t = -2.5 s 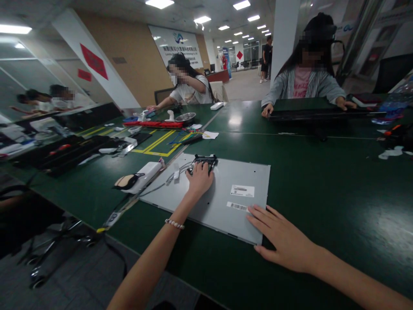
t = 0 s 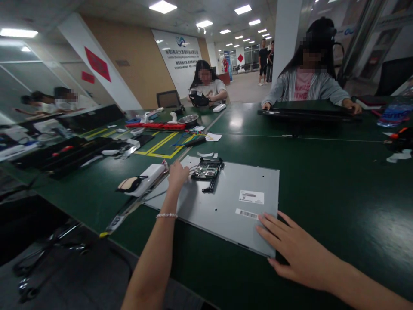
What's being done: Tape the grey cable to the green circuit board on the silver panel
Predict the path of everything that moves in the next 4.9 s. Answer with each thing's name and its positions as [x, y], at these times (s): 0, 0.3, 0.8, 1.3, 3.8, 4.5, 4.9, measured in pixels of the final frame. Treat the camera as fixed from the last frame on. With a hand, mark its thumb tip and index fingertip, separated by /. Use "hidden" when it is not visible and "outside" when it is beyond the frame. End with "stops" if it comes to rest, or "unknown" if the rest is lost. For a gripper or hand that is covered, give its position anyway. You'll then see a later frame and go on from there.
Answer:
silver metal panel: [218, 202] [222, 204] [232, 210] [259, 219] [329, 240] [331, 237] [331, 237]
green circuit board in black bracket: [208, 171] [208, 171] [208, 171] [208, 171] [208, 171] [313, 201] [313, 202]
grey cable: [192, 169] [187, 175] [187, 184] [264, 230] stops
left hand: [186, 168]/[181, 163] [181, 170]/[178, 167] [181, 170]/[183, 172] [198, 173]/[196, 177] [247, 183]/[237, 190] [283, 217]/[279, 175] [284, 215]/[279, 174]
right hand: [270, 266]/[255, 229] [282, 261]/[265, 226] [302, 196]/[298, 182] [346, 205]/[333, 191] outside [401, 220]/[410, 200] [395, 221]/[400, 201]

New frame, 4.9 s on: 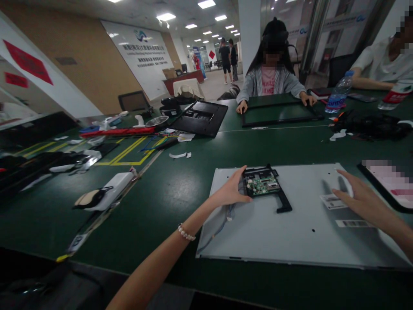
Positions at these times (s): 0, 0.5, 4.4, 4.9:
green circuit board in black bracket: [261, 183] [280, 199] [276, 202] [276, 202]
left hand: [252, 201]/[246, 166] [266, 217]/[264, 176] [184, 161]/[186, 162] [199, 150]/[199, 153]

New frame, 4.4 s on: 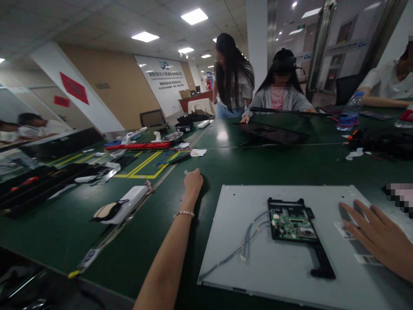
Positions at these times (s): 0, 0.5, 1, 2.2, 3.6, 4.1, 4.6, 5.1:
short white tape strip: hidden hidden hidden [261, 200] [287, 183] [293, 192] [297, 198] [298, 199]
left hand: [198, 175]/[199, 175] [213, 164]/[212, 167] [245, 200]/[247, 200] [254, 203]/[255, 200] [257, 207]/[256, 207] [270, 221]/[273, 208] [278, 243]/[286, 220] [278, 242]/[287, 219]

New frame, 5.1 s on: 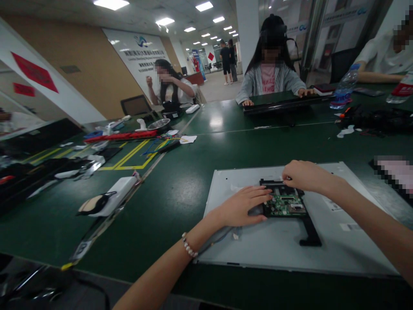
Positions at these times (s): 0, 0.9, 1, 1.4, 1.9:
long white tape strip: hidden [244, 189] [247, 187] [247, 186] [235, 200]
short white tape strip: [286, 179] [286, 177] [285, 178] [285, 178] [277, 184]
left hand: [267, 221]/[276, 200] [235, 179]/[231, 181] [238, 180]/[233, 184] [244, 192]/[241, 189] [235, 198]/[236, 201]
right hand: [288, 179]/[288, 183] [287, 178]/[284, 177] [286, 178]/[283, 177] [285, 179]/[281, 179] [273, 189]/[269, 189]

